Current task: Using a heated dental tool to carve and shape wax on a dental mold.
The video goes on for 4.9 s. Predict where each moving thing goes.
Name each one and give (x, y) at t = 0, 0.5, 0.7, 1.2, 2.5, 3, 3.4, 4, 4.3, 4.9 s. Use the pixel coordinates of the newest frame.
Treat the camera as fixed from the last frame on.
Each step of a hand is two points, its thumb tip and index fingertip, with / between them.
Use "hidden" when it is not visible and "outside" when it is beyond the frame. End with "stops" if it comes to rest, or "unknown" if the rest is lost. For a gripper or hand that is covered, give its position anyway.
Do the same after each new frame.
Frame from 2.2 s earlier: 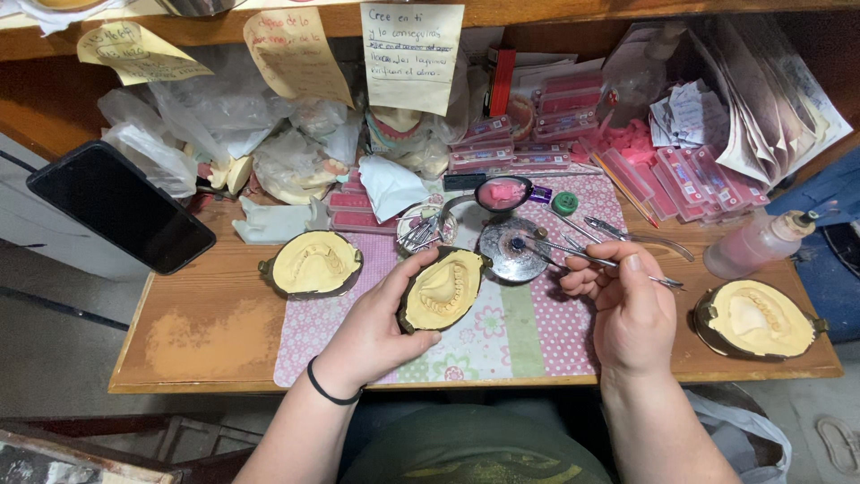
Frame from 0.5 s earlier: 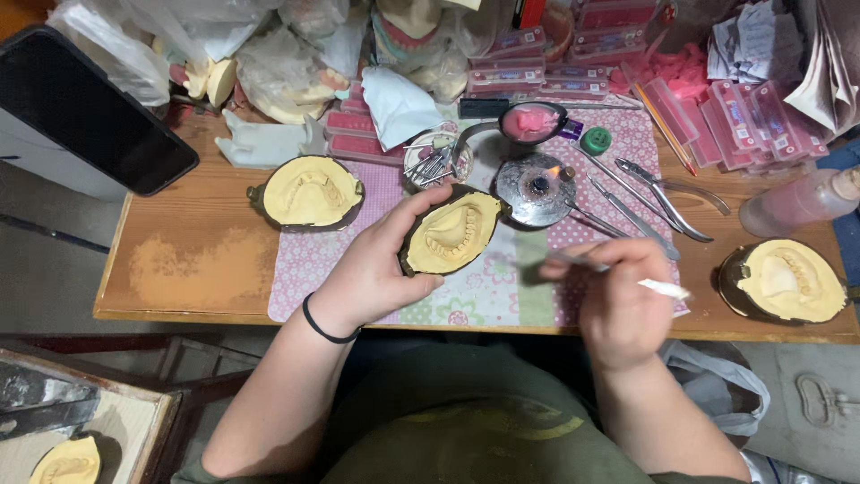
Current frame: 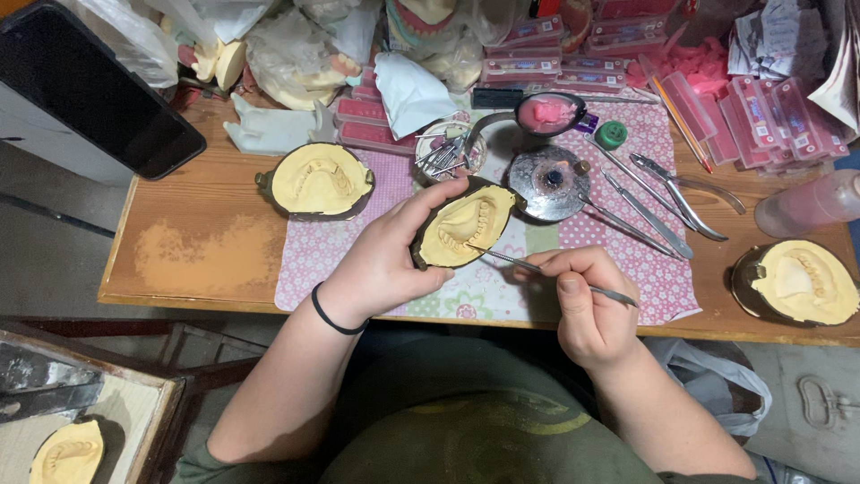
thin metal wax carving tool: (554, 273) (541, 283) (523, 286) (520, 249) (526, 238) (546, 259) (565, 262) (654, 202) stops
left hand: (450, 275)/(463, 181) (450, 278)/(462, 184) (448, 278)/(462, 186) (448, 276)/(460, 185) (450, 275)/(456, 184) (449, 275)/(457, 183) (448, 276)/(458, 187) (456, 287)/(451, 184) (446, 270)/(447, 183) (445, 291)/(457, 180)
right hand: (559, 272)/(537, 274) (535, 276)/(525, 284) (506, 279)/(507, 288) (499, 236)/(505, 257) (510, 230)/(503, 248) (528, 245)/(502, 253) (550, 252)/(511, 258) (670, 185)/(639, 189) (684, 190)/(644, 186) (692, 191)/(643, 186)

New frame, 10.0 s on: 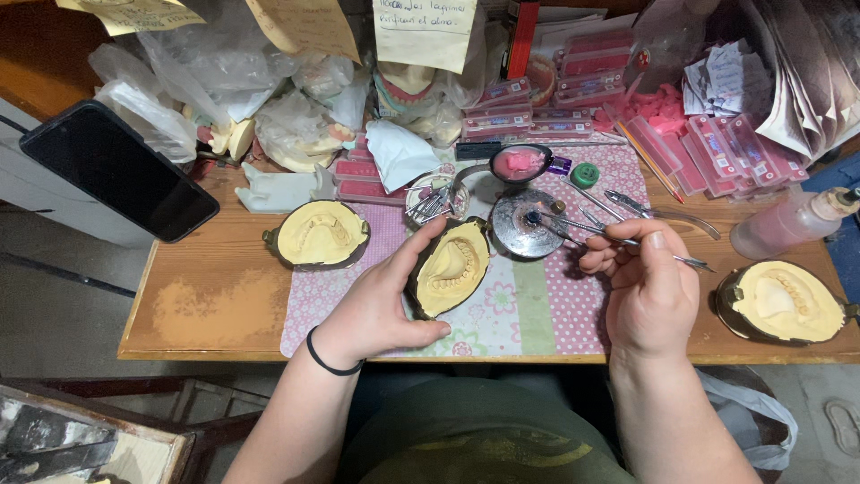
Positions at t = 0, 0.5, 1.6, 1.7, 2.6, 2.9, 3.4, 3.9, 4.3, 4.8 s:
thin metal wax carving tool: (629, 242) (630, 242) (630, 242) (630, 241) (630, 241) (630, 241) (630, 242) (632, 241) (632, 241) (557, 300)
right hand: (659, 235)/(618, 231) (658, 237)/(617, 232) (659, 235)/(618, 231) (659, 234)/(618, 230) (660, 236)/(619, 230) (661, 237)/(619, 231) (660, 237)/(618, 231) (661, 235)/(620, 229) (663, 235)/(620, 230) (579, 297)/(550, 301)

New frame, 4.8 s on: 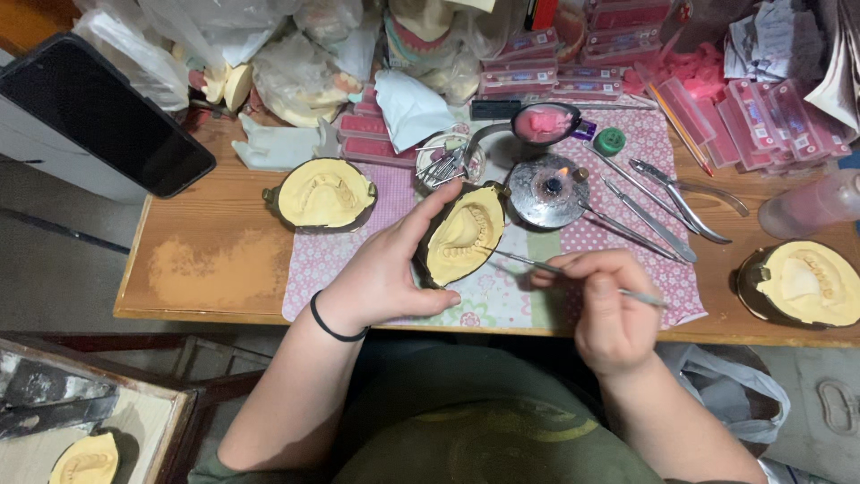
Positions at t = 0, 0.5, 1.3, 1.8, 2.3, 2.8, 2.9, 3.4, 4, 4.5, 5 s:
thin metal wax carving tool: (572, 276) (558, 278) (523, 263) (531, 259) (531, 276) (531, 242) (535, 239) (549, 257) (575, 262) (577, 268) (652, 205)
left hand: (454, 305)/(457, 187) (455, 307)/(456, 188) (455, 309)/(458, 189) (455, 308)/(458, 188) (454, 308)/(459, 188) (455, 307)/(456, 188) (454, 308)/(457, 189) (454, 307)/(455, 187) (445, 306)/(459, 197) (444, 309)/(458, 200) (453, 308)/(436, 175)
right hand: (597, 273)/(563, 276) (566, 273)/(543, 278) (507, 255)/(518, 269) (509, 243)/(504, 265) (521, 267)/(498, 271) (518, 233)/(511, 249) (520, 231)/(514, 255) (538, 244)/(514, 255) (576, 257)/(540, 264) (580, 259)/(547, 267) (676, 194)/(640, 193)

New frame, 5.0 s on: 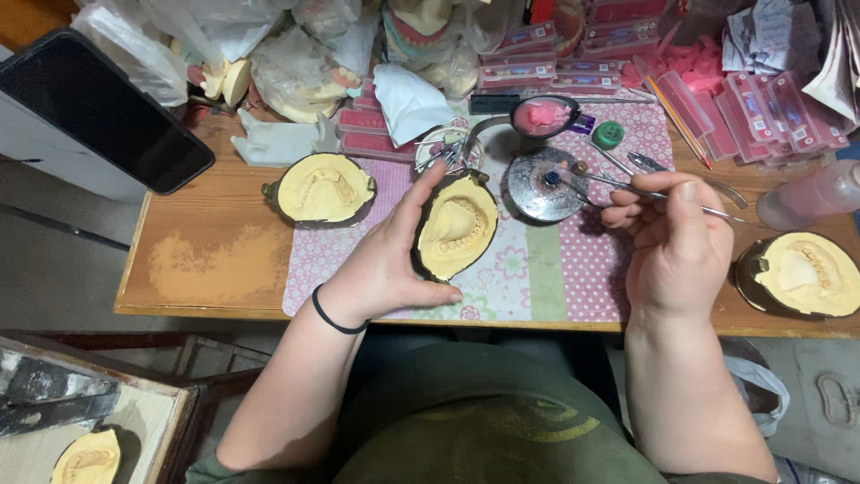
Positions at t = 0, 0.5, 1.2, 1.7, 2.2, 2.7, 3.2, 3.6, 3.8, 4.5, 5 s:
right hand: (680, 183)/(643, 183) (678, 193)/(641, 188) (684, 199)/(644, 189) (680, 192)/(644, 191) (693, 193)/(646, 192) stops

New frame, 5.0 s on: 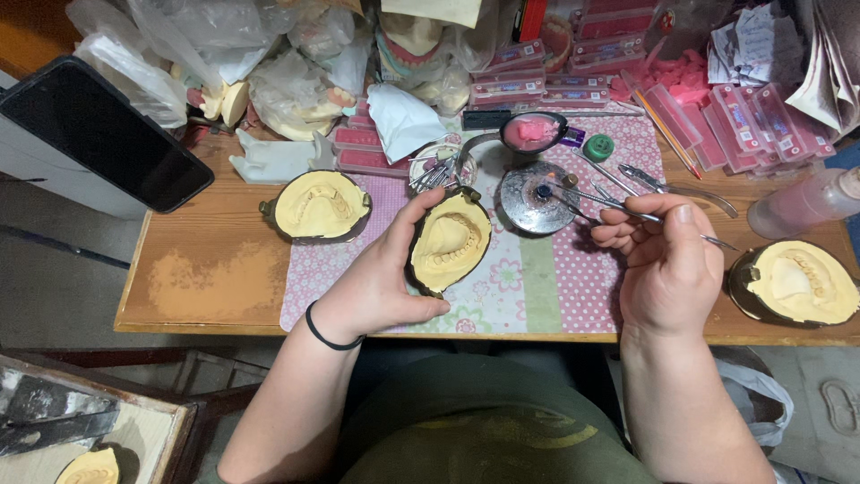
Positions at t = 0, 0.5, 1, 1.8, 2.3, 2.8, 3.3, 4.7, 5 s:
thin metal wax carving tool: (644, 215) (643, 215) (643, 216) (643, 216) (643, 215) (643, 216) (644, 215) (549, 282) (550, 280)
right hand: (680, 207)/(635, 206) (679, 207)/(633, 205) (680, 207)/(635, 205) (681, 208)/(636, 206) (681, 208)/(635, 206) (680, 208)/(635, 206) (679, 206)/(635, 205) (562, 276)/(534, 282) (562, 276)/(535, 282)

